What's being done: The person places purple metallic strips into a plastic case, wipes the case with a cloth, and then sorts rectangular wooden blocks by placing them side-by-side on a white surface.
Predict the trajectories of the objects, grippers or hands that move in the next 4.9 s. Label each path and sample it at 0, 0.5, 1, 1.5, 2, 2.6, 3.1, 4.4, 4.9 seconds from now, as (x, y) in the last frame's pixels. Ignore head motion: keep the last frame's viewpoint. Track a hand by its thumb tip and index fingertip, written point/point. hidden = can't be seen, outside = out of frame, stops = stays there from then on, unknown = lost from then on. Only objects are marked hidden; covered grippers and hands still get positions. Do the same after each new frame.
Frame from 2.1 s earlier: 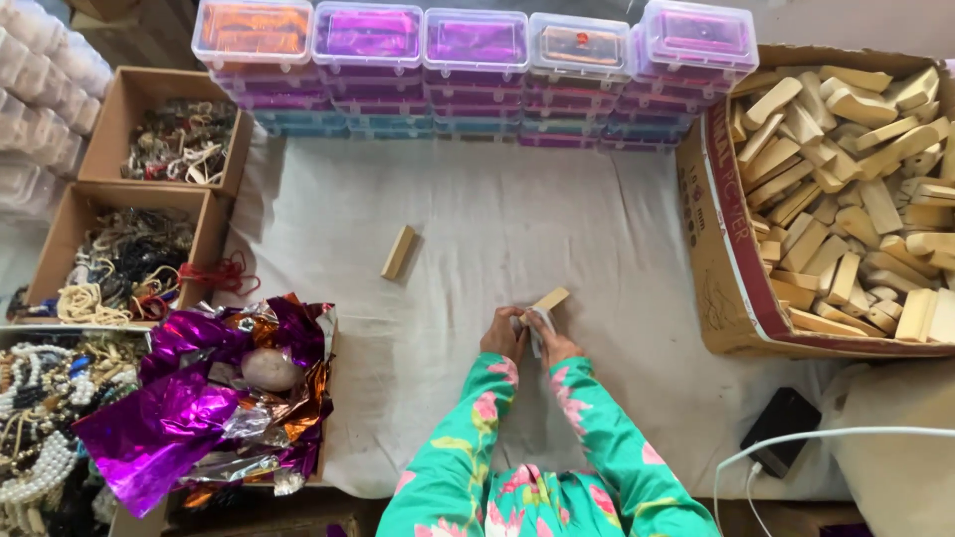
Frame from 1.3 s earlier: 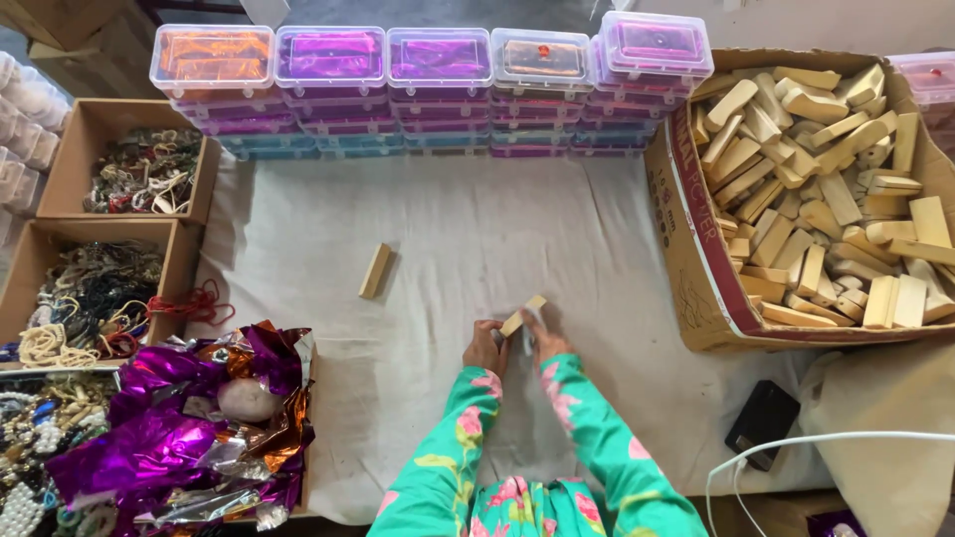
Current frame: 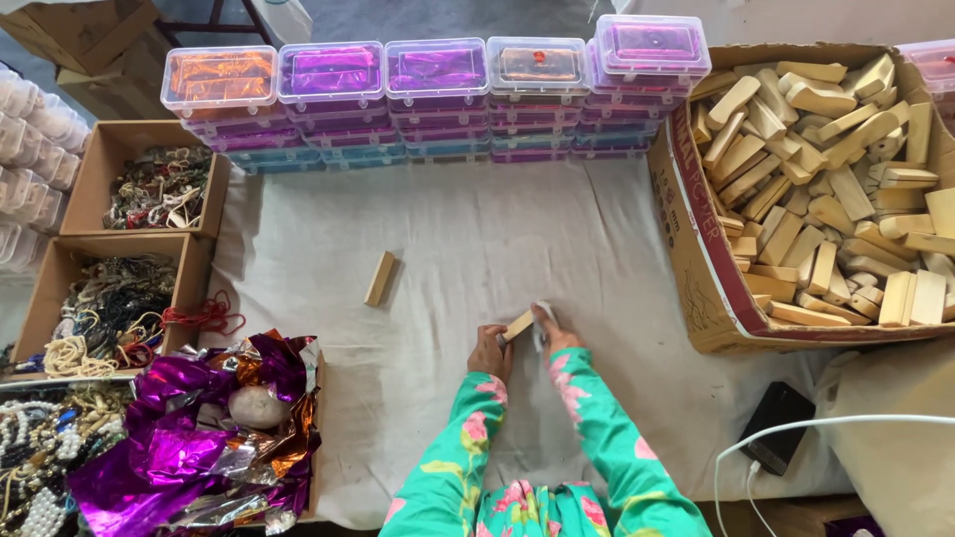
small white cloth: (542, 316) (543, 315) (575, 330) (576, 346) (546, 320) (528, 344) (526, 348) (527, 324) (528, 333)
left hand: (512, 344)/(501, 330) (512, 341)/(501, 329) (506, 341)/(499, 327) (525, 354)/(527, 334) (521, 345)/(515, 325) stops
right hand: (548, 335)/(534, 306) (552, 337)/(537, 306) (579, 345)/(564, 322) (571, 352)/(572, 332) (547, 327)/(538, 311) (538, 345)/(523, 329) (538, 351)/(522, 336) (536, 326)/(525, 319) (537, 333)/(528, 324)

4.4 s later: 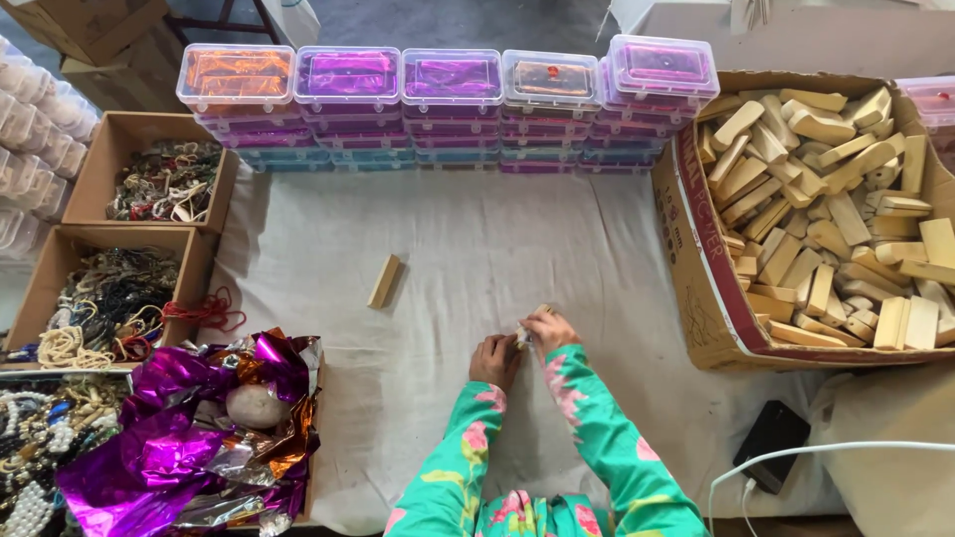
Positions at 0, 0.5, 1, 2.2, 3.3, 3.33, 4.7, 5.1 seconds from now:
small white cloth: (524, 331) (524, 340) (530, 325) (520, 347) (524, 349) (525, 345) (527, 350) (538, 329)

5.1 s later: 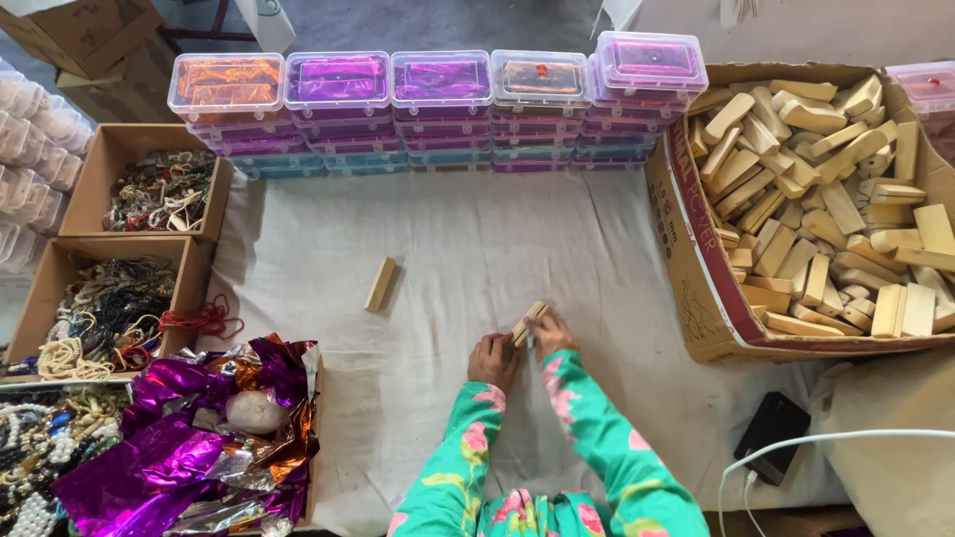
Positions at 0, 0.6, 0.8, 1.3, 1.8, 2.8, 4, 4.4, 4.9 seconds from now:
small white cloth: (530, 327) (523, 343) (531, 330) (521, 348) hidden hidden (539, 328) stops
right hand: (540, 334)/(523, 320) (533, 346)/(515, 333) (541, 333)/(522, 323) (531, 349)/(514, 336) (523, 352)/(511, 340) (534, 355)/(518, 338) (551, 328)/(533, 313) stops

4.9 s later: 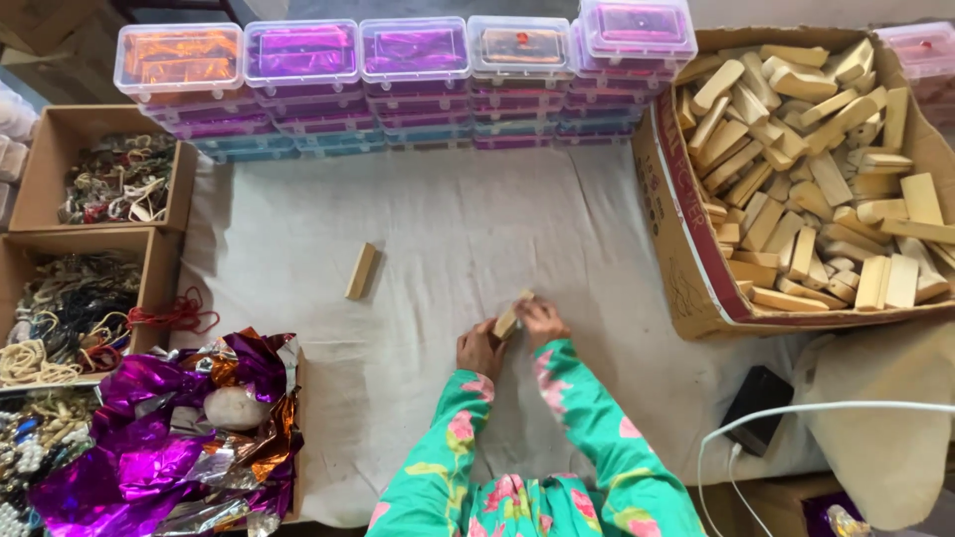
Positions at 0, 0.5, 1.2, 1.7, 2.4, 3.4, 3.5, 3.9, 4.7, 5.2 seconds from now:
small white cloth: (519, 316) (506, 313) (506, 321) (520, 315) (521, 310) (504, 328) (504, 332) (511, 321) (529, 324) (511, 324)
right hand: (530, 319)/(515, 306) (515, 313)/(503, 303) (522, 331)/(506, 318) (534, 313)/(519, 300) (530, 309)/(513, 294) (518, 326)/(505, 315) (517, 330)/(503, 321) (524, 319)/(511, 309) (545, 321)/(529, 308) (524, 320)/(511, 311)

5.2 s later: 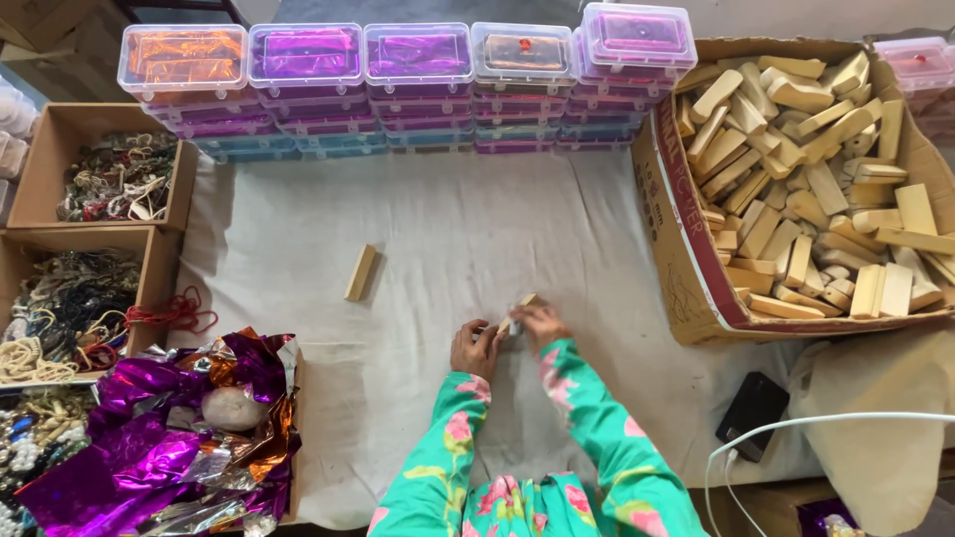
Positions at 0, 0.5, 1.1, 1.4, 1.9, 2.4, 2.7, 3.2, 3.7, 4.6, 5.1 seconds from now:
rectangular wooden block: (515, 315) (510, 318) (507, 315) (512, 307) (505, 311) (507, 311) (512, 308) (513, 309) (513, 315) (538, 301) (568, 302)
small white cloth: (513, 325) (515, 296) (521, 306) (505, 338) (520, 311) (517, 304) (522, 309) (531, 318) (539, 326) (549, 390) (552, 387)
left hand: (501, 336)/(496, 329) (505, 339)/(492, 321) (505, 338)/(493, 319) (505, 345)/(492, 318) (506, 336)/(489, 327) (503, 345)/(495, 321) (503, 342)/(495, 322) (498, 340)/(493, 322) (506, 342)/(497, 321) (516, 309)/(506, 300) (489, 388)/(480, 368)
right hand: (527, 322)/(514, 312) (522, 294)/(512, 288) (531, 310)/(515, 295) (519, 337)/(504, 325) (530, 313)/(514, 299) (528, 313)/(508, 296) (517, 341)/(500, 321) (514, 346)/(497, 325) (554, 334)/(536, 318) (559, 390)/(541, 375) (557, 391)/(545, 381)

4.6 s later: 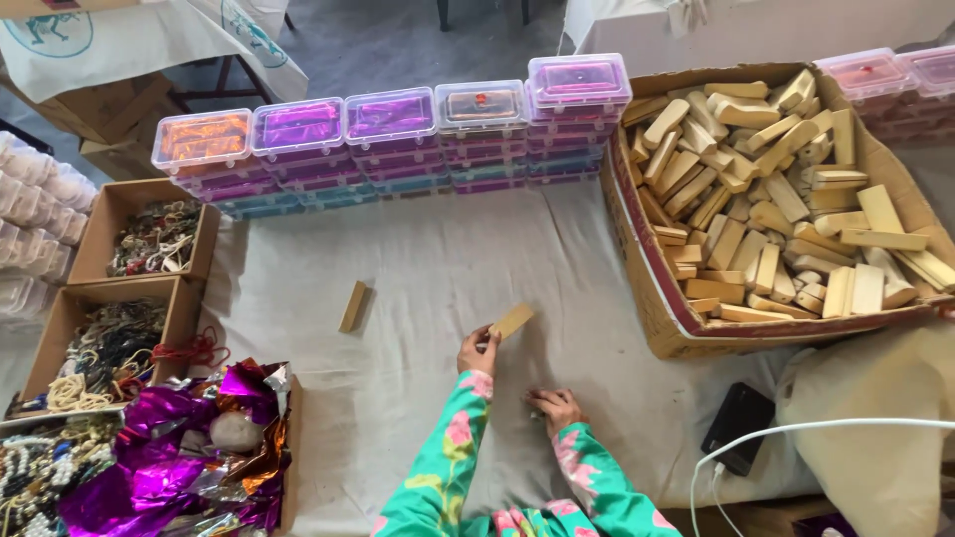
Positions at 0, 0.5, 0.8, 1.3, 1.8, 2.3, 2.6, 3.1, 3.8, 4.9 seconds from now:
rectangular wooden block: (510, 322) (539, 321) stops
rectangular wooden block: (354, 306) (354, 306) (354, 306) (354, 306) (367, 296) (362, 312) (451, 332) (472, 338) (496, 344) (498, 348)
small white cloth: (536, 410) (537, 406) (544, 409) (550, 400) (556, 403) (551, 400) (551, 399) (548, 393) (546, 390) (512, 356)
left hand: (497, 333)/(489, 325) (478, 410)/(468, 392) (452, 467)/(441, 454) (421, 438)/(418, 433) (379, 331)/(375, 313) (387, 340)/(378, 327) (460, 350)/(443, 340) (474, 366)/(465, 349) (492, 372)/(483, 355) (494, 377)/(483, 359)
right hand: (547, 409)/(527, 396) (543, 410)/(529, 400) (548, 405)/(535, 397) (557, 397)/(542, 390) (565, 399)/(550, 392) (558, 395)/(546, 390) (556, 399)/(546, 396) (557, 393)/(542, 389) (554, 390)/(537, 375) (524, 362)/(508, 350)

